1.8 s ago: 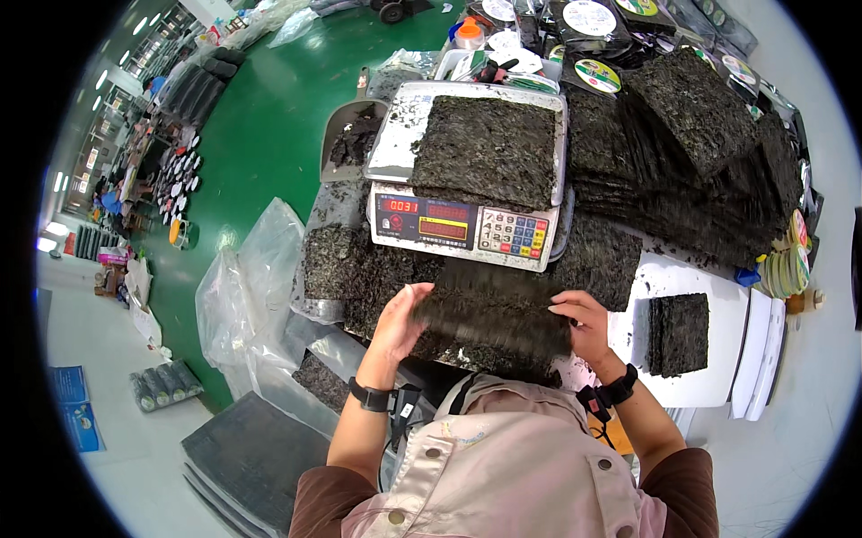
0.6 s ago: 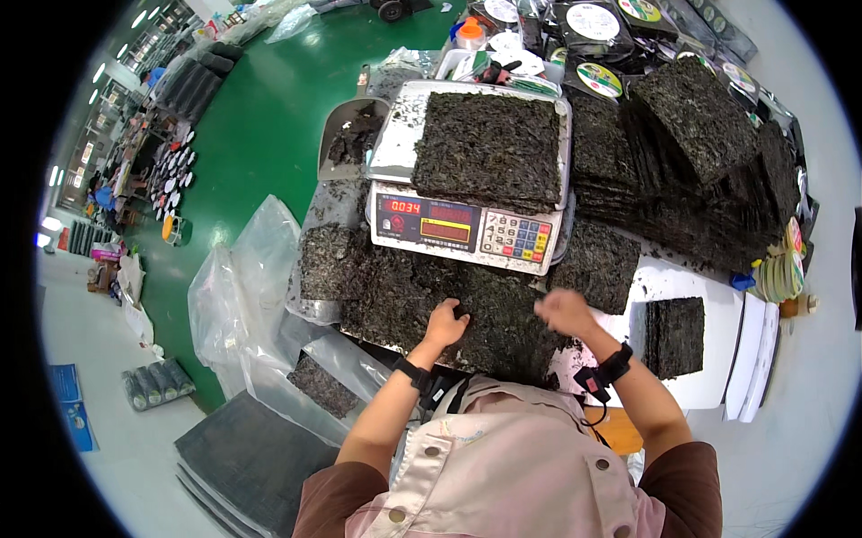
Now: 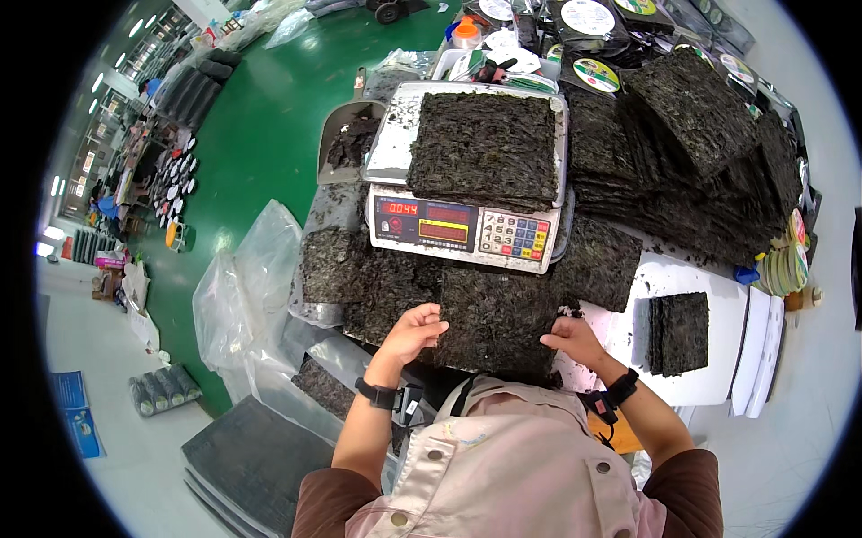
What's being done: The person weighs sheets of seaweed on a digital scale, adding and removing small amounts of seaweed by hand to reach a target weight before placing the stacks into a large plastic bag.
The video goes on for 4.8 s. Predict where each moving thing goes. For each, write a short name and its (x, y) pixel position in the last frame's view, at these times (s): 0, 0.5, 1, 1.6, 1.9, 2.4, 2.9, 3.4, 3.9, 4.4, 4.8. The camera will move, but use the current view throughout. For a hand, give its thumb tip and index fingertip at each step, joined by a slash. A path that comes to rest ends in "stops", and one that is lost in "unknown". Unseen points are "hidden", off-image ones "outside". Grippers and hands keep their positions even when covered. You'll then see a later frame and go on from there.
dark seaweed sheet: (496, 317) (489, 303) (492, 303) (514, 298) (482, 212) (476, 140) stops
dark seaweed sheet: hidden hidden hidden hidden (513, 338) (513, 338) (519, 336) (516, 335) (521, 333) (506, 327) (519, 312)
ragged seaweed sheet: hidden hidden hidden hidden hidden hidden hidden hidden hidden (398, 301) (420, 307)
left hand: (448, 323)/(441, 314) (425, 306)/(422, 293) (433, 307)/(421, 288) (479, 344)/(479, 336) (376, 287)/(382, 287) (466, 320)/(468, 319) (487, 329)/(478, 318) (485, 328)/(479, 319) (475, 318)/(477, 312) (446, 302)/(455, 309) (388, 315)/(372, 315)
right hand: (548, 335)/(551, 332) (564, 300)/(553, 292) (566, 296)/(543, 287) (560, 295)/(552, 290) (553, 203)/(565, 177) (565, 202)/(566, 203) (549, 351)/(561, 349) (551, 352)/(560, 348) (555, 349)/(552, 334) (546, 337)/(543, 320) (554, 326)/(562, 304)

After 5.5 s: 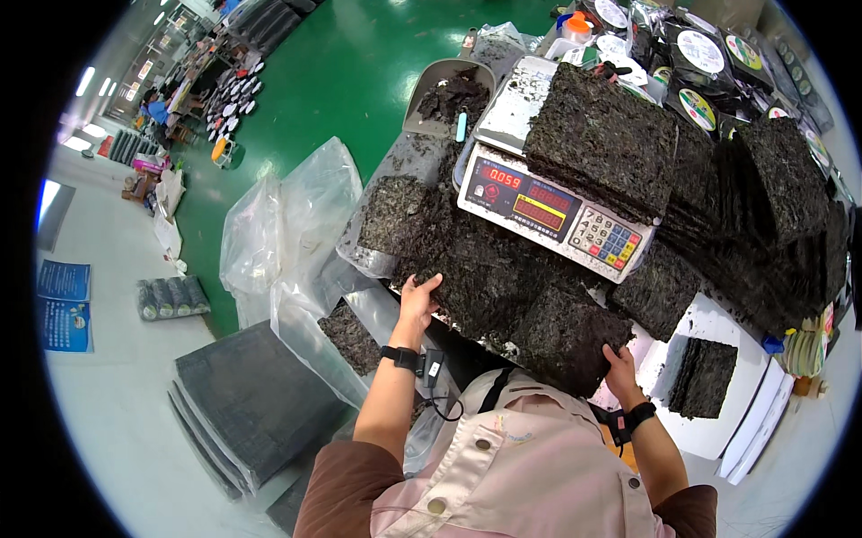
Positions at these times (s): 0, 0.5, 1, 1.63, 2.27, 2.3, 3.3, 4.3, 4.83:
dark seaweed sheet: (572, 339) (557, 323) hidden hidden hidden hidden hidden hidden hidden
ragged seaweed sheet: (482, 285) (447, 255) (393, 262) (450, 277) (500, 292) (502, 293) (510, 299) (532, 291) (514, 263)
left hand: (440, 276)/(432, 272) (424, 246)/(393, 230) (351, 274)/(344, 265) (389, 285)/(397, 280) (364, 283)/(366, 273) (362, 283)/(363, 271) (478, 277)/(481, 260) (499, 263)/(499, 251) (527, 324)/(538, 305)
right hand: (606, 347)/(604, 337) (559, 339)/(562, 324) (503, 291)/(497, 284) (496, 267)/(517, 259) (548, 307)/(554, 288) (547, 308)/(553, 289) (541, 284)/(546, 269) (563, 260)/(552, 258) (572, 278)/(563, 292)

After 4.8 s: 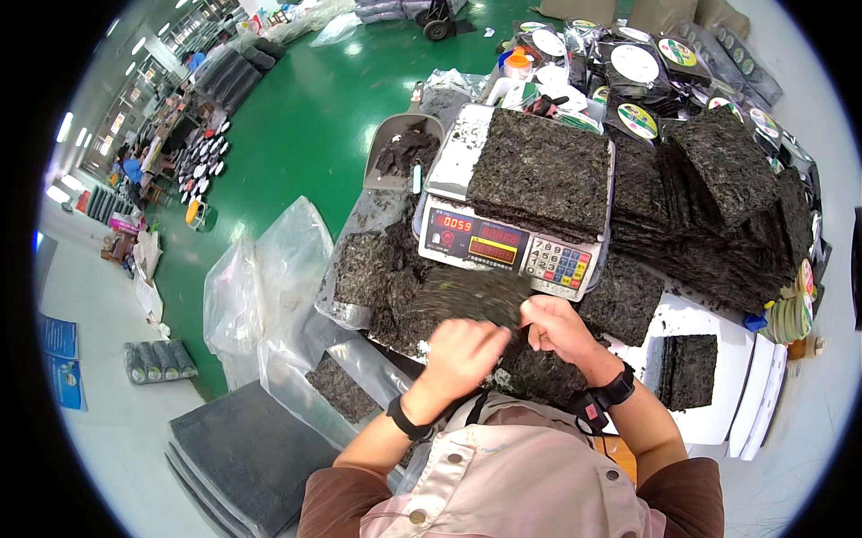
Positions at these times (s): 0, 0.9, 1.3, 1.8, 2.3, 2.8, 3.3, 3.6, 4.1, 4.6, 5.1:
dark seaweed sheet: (540, 167) (548, 158) (476, 77) (438, 80) (537, 126) (546, 165) (546, 165) (546, 165) (546, 165) (546, 165) (548, 143)
ragged seaweed sheet: (471, 299) (534, 307) (554, 171) (546, 170) (545, 194) hidden hidden hidden hidden hidden hidden
left hand: (492, 351)/(499, 333) (501, 194)/(502, 166) (443, 148)/(449, 139) (421, 155)/(432, 151) (487, 180)/(482, 148) (446, 185)/(443, 179) (427, 190)/(427, 211) (441, 188)/(440, 200) (433, 236)/(427, 229) (442, 257)/(434, 246) (492, 180)/(489, 154)
right hand: (528, 304)/(523, 319) (583, 317)/(585, 312) (609, 172)/(609, 166) (598, 168)/(602, 158) (626, 174)/(625, 181) (570, 310)/(578, 314) (520, 355)/(515, 342) (535, 338)/(535, 325) (534, 327)/(533, 309) (518, 314)/(508, 302) (533, 338)/(531, 325)

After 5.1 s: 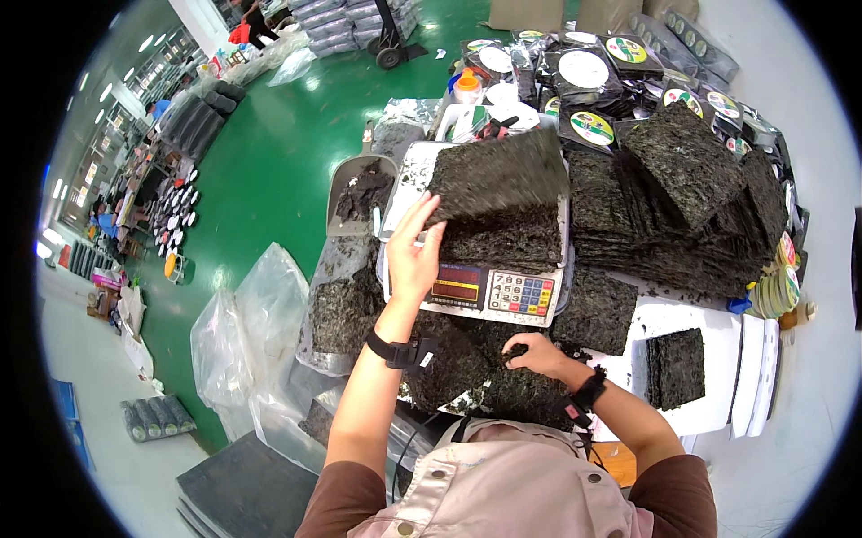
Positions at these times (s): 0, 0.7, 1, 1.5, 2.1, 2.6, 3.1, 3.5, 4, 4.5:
stack of seaweed sheets: (498, 222) (498, 222) (498, 222) (498, 222) (498, 222) (498, 222) (498, 222) (498, 222) (502, 201) (504, 187)
dark seaweed sheet: (496, 176) (497, 197) (491, 193) (468, 138) (492, 182) (491, 197) (491, 197) (491, 197) hidden hidden
small clump of seaweed scraps: (515, 352) (579, 234) (578, 226) hidden hidden hidden hidden hidden hidden hidden
left hand: (441, 226)/(435, 199) (488, 257)/(482, 209) (494, 236)/(501, 198) (458, 184)/(446, 159) (498, 226)/(498, 188) (383, 196)/(386, 224) (393, 216)/(391, 230) (402, 212)/(398, 221) (459, 195)/(453, 196) (462, 195)/(452, 181)
right hand: (509, 366)/(506, 353) (568, 242)/(569, 227) (573, 230)/(572, 215) (526, 165)/(524, 147) (577, 179)/(584, 175) (568, 282)/(567, 286) (514, 384)/(516, 379) (594, 271)/(596, 265) (537, 194)/(539, 197) (547, 190)/(568, 169)

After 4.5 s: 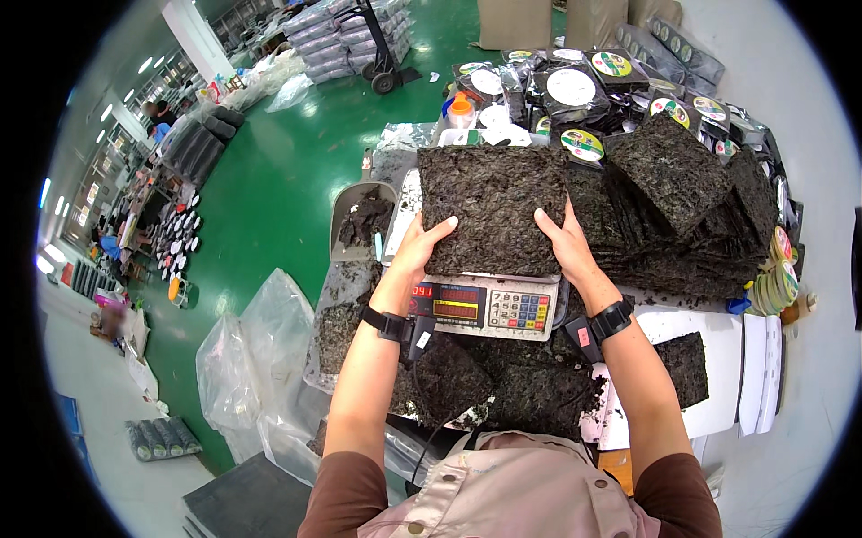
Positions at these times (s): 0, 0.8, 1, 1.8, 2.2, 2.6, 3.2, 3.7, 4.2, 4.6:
stack of seaweed sheets: (493, 210) (505, 294) (512, 312) (638, 346) (629, 323) (632, 328) (619, 323) stops
dark seaweed sheet: (541, 395) (541, 395) (541, 395) (541, 395) (541, 395) (541, 395) (535, 402) (521, 389) (502, 368) (510, 345)
left hand: (456, 219)/(446, 206) (475, 312)/(453, 280) (483, 322)/(457, 293) (529, 427)/(521, 408) (498, 430)/(499, 428) (487, 419)/(490, 419) (453, 399)/(447, 396) (484, 393)/(480, 383) (427, 390)/(421, 393) (427, 393)/(425, 397)
right hand: (535, 210)/(556, 188) (596, 274)/(567, 279) (550, 308)/(550, 297) (642, 348)/(631, 333) (644, 315)/(634, 313) (653, 319)/(659, 312) (570, 399)/(579, 399) (578, 378)/(573, 365) (558, 370)/(567, 367) (563, 346)/(564, 347)

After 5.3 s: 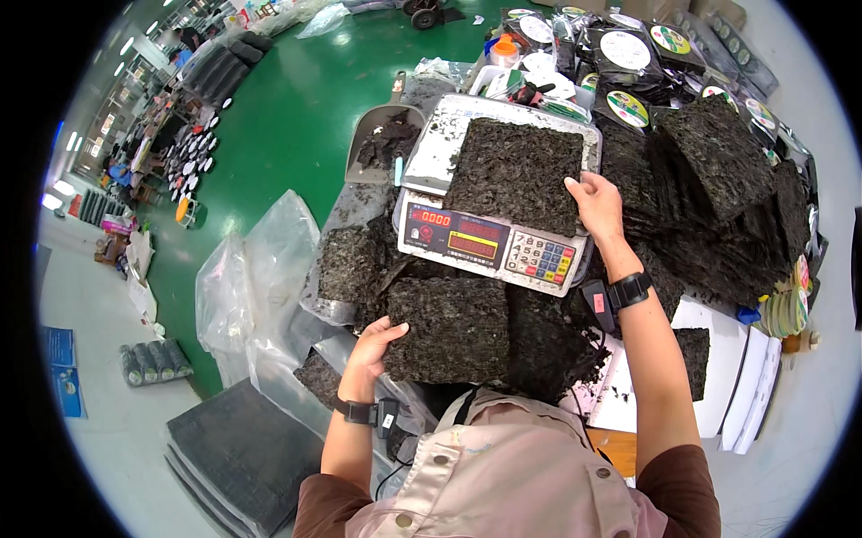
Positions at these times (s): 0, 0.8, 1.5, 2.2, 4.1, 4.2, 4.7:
dark seaweed sheet: (447, 330) (486, 302) (499, 307) (518, 167) stops
dark seaweed sheet: hidden hidden hidden (545, 348) (545, 285) (555, 265) (555, 264)
dark seaweed sheet: hidden hidden hidden hidden (456, 340) (436, 333) (411, 317)
left hand: (408, 327)/(411, 314) (404, 284)/(426, 290) (435, 307)/(435, 285) (447, 307)/(456, 307) (414, 347)/(406, 341) (391, 350)/(374, 342) (361, 335)/(366, 321)
right hand: (572, 182)/(584, 175) (561, 310)/(549, 297) (570, 312)/(564, 307) (585, 176)/(594, 167) (591, 307)/(592, 307) (604, 293)/(606, 299) (604, 296)/(607, 295)

